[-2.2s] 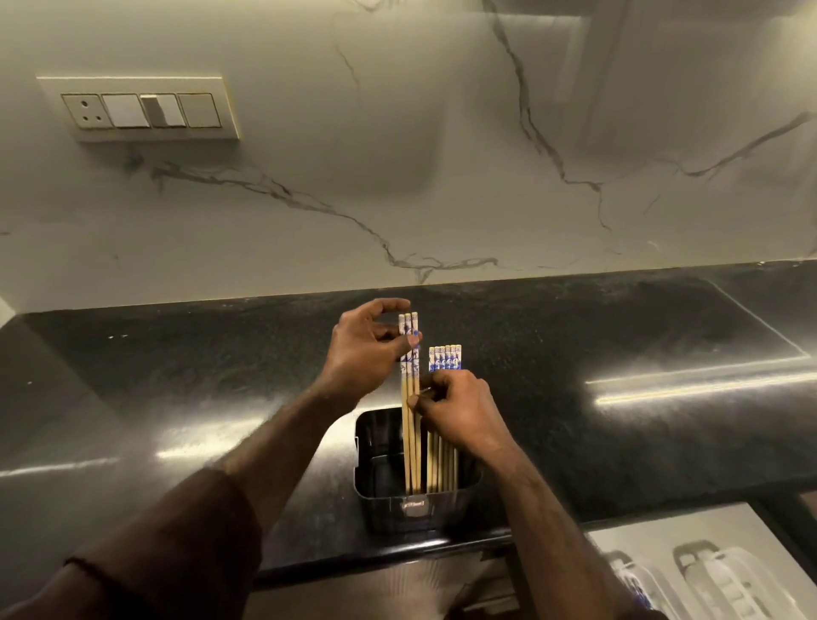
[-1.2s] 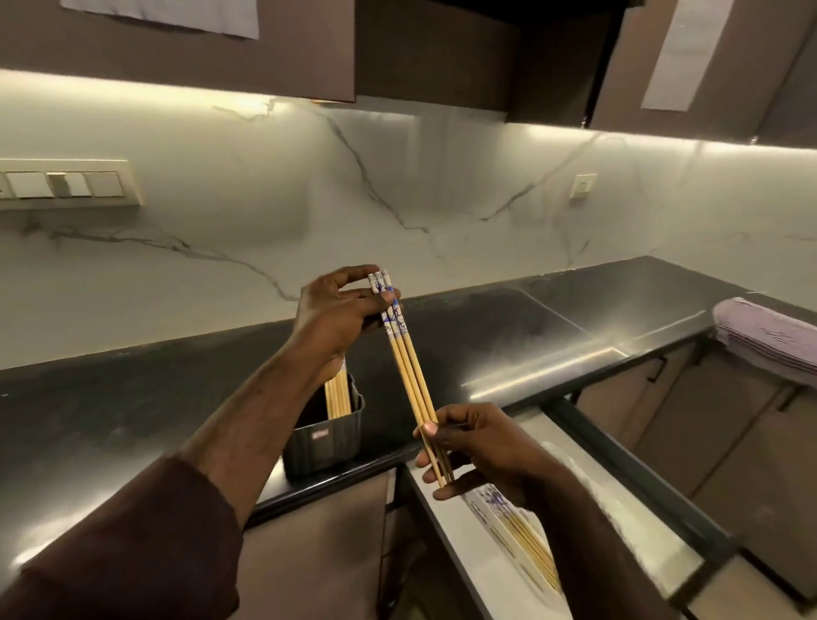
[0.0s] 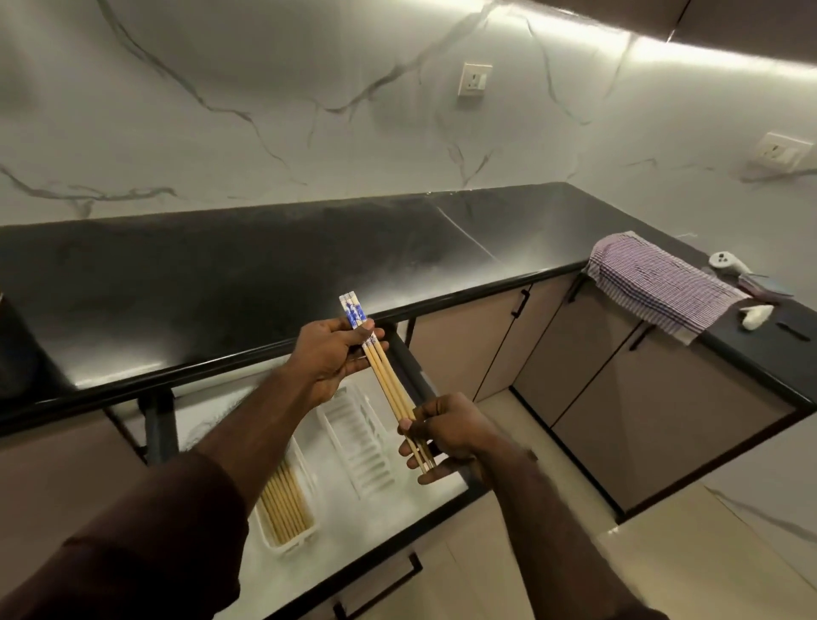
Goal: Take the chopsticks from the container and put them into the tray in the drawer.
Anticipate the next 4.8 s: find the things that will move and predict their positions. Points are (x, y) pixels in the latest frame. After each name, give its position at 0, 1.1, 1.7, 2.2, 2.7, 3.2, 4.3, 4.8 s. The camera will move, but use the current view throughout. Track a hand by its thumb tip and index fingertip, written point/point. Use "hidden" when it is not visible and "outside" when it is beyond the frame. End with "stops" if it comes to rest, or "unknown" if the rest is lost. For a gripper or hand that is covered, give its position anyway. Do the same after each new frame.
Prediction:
bunch of wooden chopsticks with blue-white tops: (387, 381) (360, 446) (353, 460) (351, 462) (345, 450) stops
left hand: (368, 326)/(371, 323) (347, 424)/(349, 400) (350, 441)/(345, 431) (356, 442)/(350, 432) (347, 404)/(351, 393) (269, 344)/(274, 322) outside outside
right hand: (404, 423)/(400, 433) (367, 462)/(367, 465) (359, 471)/(371, 471) (360, 472)/(365, 466) (366, 406)/(369, 400) (303, 361)/(308, 354) outside outside

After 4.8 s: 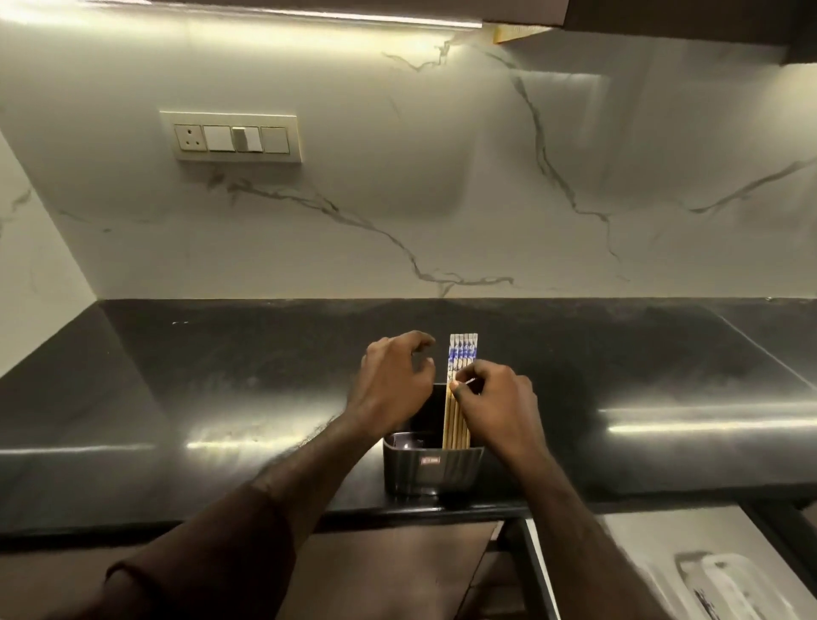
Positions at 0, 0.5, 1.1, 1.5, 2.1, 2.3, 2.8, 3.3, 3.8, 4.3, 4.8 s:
bunch of wooden chopsticks with blue-white tops: (453, 403) (453, 403) (451, 398) (453, 398) (431, 364) (424, 330) (424, 395) outside outside outside outside
left hand: (430, 356)/(432, 332) (453, 342)/(453, 321) (458, 351)/(459, 335) (466, 356)/(466, 336) (445, 312)/(446, 290) (434, 268)/(433, 241) (450, 303)/(453, 286) outside outside outside outside/(795, 542)
right hand: (452, 381)/(452, 377) (454, 368)/(453, 364) (454, 365)/(453, 367) (458, 367)/(454, 369) (432, 348)/(427, 344) (422, 333)/(412, 329) (426, 402)/(417, 398) outside outside outside outside

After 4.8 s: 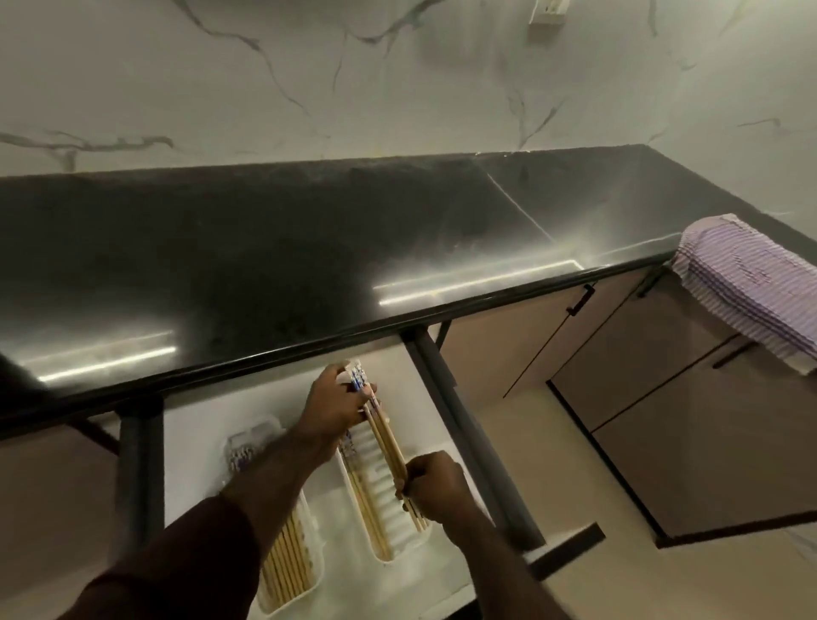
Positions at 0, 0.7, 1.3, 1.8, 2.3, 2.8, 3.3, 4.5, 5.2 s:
bunch of wooden chopsticks with blue-white tops: (388, 445) (379, 470) (371, 478) (370, 480) (375, 494) stops
left hand: (369, 391)/(359, 370) (364, 456)/(371, 422) (371, 465)/(368, 455) (369, 467)/(371, 457) (385, 436)/(400, 408) (295, 439)/(319, 400) outside outside outside
right hand: (408, 485)/(399, 489) (389, 498)/(391, 495) (377, 497)/(381, 480) (379, 495)/(380, 480) (405, 446)/(401, 414) (358, 459)/(352, 419) outside outside outside

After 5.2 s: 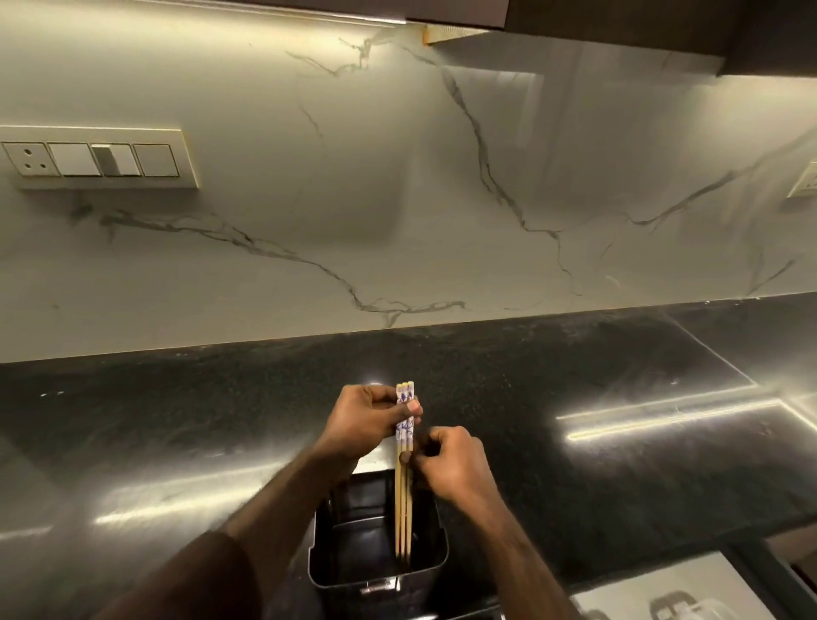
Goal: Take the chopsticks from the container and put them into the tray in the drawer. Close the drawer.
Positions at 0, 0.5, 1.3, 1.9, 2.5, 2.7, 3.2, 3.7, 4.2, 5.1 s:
bunch of wooden chopsticks with blue-white tops: (405, 469) (371, 425) outside outside outside outside outside outside outside outside
left hand: (416, 407)/(415, 402) (374, 331)/(375, 327) (686, 598)/(643, 523) outside outside outside outside outside outside outside
right hand: (403, 453)/(404, 447) (366, 466)/(364, 448) outside outside outside outside outside outside outside outside

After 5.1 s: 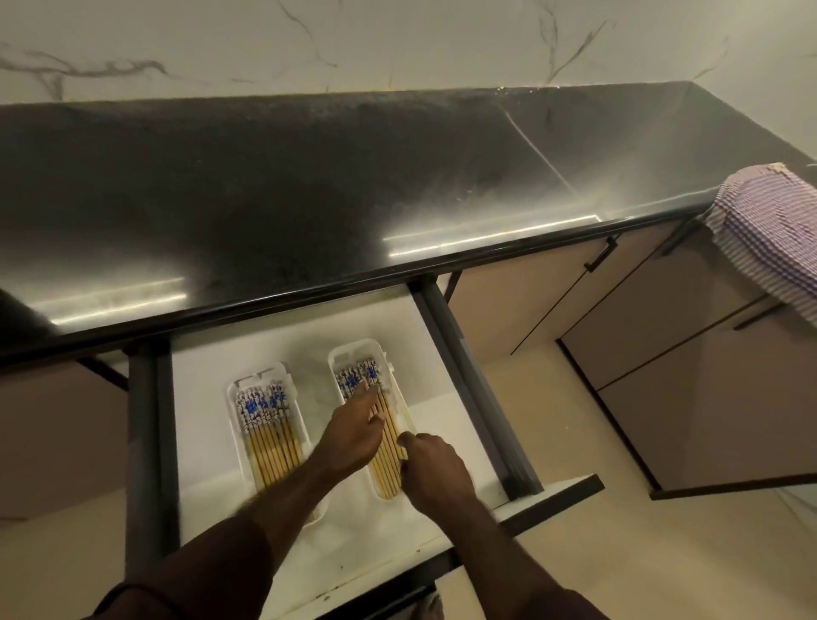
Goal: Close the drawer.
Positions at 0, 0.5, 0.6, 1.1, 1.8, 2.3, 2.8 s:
brown drawer with white interior and black handle: (332, 441) (332, 441) (332, 441) (333, 447) (323, 387) (310, 335) (304, 322)
left hand: (382, 409)/(379, 380) (366, 522)/(345, 463) (363, 581)/(337, 518) outside (263, 606)/(203, 579) (259, 447)/(212, 420) (231, 389)/(181, 362)
right hand: (390, 463)/(393, 435) (399, 508)/(401, 474) (408, 544)/(407, 506) outside (373, 546)/(358, 535) (336, 415)/(333, 413) (320, 347)/(309, 340)

